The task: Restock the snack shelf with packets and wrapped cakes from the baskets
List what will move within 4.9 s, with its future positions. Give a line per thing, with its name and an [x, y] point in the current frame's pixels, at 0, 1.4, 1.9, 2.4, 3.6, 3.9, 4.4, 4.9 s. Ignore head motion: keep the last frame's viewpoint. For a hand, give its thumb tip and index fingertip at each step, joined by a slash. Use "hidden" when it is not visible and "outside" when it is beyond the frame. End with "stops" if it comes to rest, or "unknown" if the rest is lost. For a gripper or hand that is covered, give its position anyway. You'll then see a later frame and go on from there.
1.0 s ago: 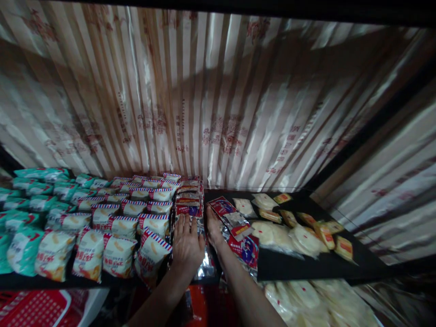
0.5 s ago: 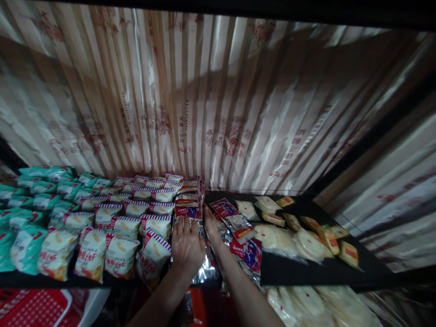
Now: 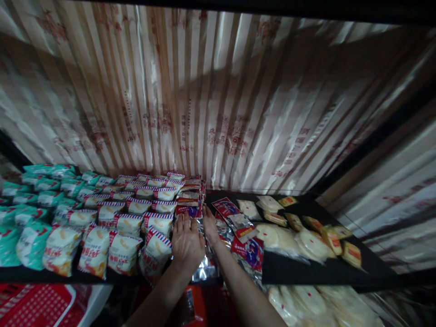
red and purple foil snack packet: [249, 255] [249, 255] [249, 255] [249, 255] [249, 255] [244, 270] [251, 280] outside
left hand: [199, 234]/[194, 218] [199, 236]/[198, 222] [197, 237]/[197, 222] [198, 236]/[196, 223] [196, 236]/[195, 224] [205, 251]/[212, 236] outside/[256, 323] outside
right hand: [203, 205]/[199, 204] [198, 189]/[197, 187] unknown

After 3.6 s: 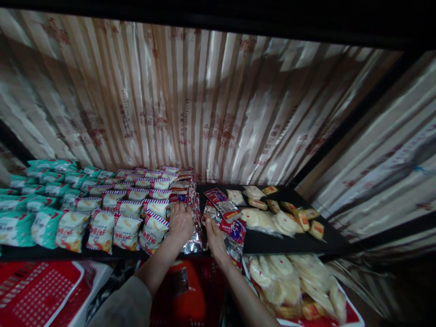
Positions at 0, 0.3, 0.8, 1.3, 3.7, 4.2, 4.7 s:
red and purple foil snack packet: [234, 236] [229, 242] [233, 247] [254, 277] [182, 177] [183, 181] [183, 181]
red and purple foil snack packet: [222, 204] [222, 204] [222, 204] [222, 204] [222, 204] [218, 200] [230, 220]
left hand: [189, 215]/[188, 207] [196, 225]/[202, 214] [222, 280]/[234, 273] [239, 289]/[243, 282] [182, 189]/[187, 182] [211, 223]/[215, 217] [234, 278]/[237, 274]
right hand: [208, 219]/[203, 214] [244, 244]/[244, 238] [241, 259]/[240, 253] [278, 305]/[269, 286] [189, 175]/[189, 174] [215, 203]/[213, 199] [228, 230]/[223, 220]

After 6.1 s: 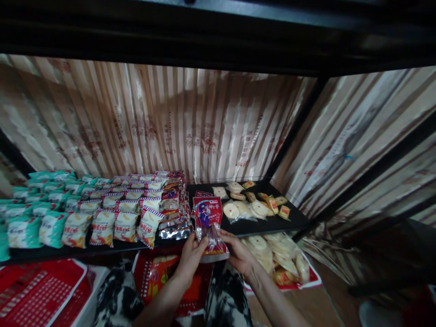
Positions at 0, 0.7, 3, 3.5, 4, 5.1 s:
red and purple foil snack packet: [210, 228] [195, 222] [165, 175] [168, 179] [171, 176] [171, 185]
red and purple foil snack packet: [202, 196] [202, 196] [202, 196] [202, 196] [202, 196] [203, 206]
left hand: [208, 235]/[205, 233] [197, 228]/[194, 227] [168, 186]/[172, 184] [171, 192]/[173, 189] [174, 192]/[176, 187] [198, 223]/[205, 220]
right hand: [216, 236]/[213, 234] [201, 225]/[201, 227] unknown

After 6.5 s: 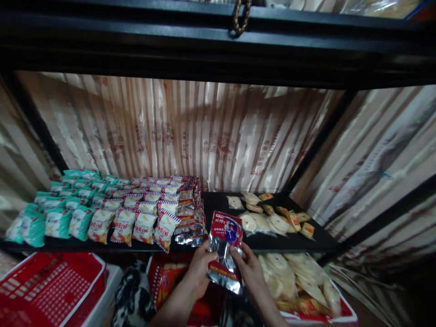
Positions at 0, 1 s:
red and purple foil snack packet: [225, 252] [185, 197]
left hand: [218, 252]/[217, 243] [190, 231]/[188, 221]
right hand: [232, 246]/[231, 240] [190, 200]/[194, 191]

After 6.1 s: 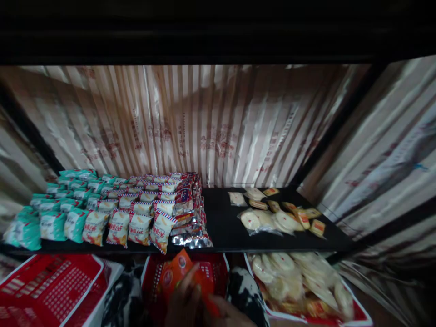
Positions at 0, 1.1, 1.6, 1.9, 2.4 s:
orange spicy strip packet: [187, 282] [223, 202] [215, 194] stops
left hand: [197, 284]/[202, 272] [230, 220]/[228, 214] [223, 210]/[220, 205] [223, 209]/[221, 205] [227, 210]/[223, 205]
right hand: [208, 310]/[199, 298] [228, 206]/[228, 204] [221, 195]/[219, 194] [222, 195]/[221, 193] [225, 198]/[223, 192]

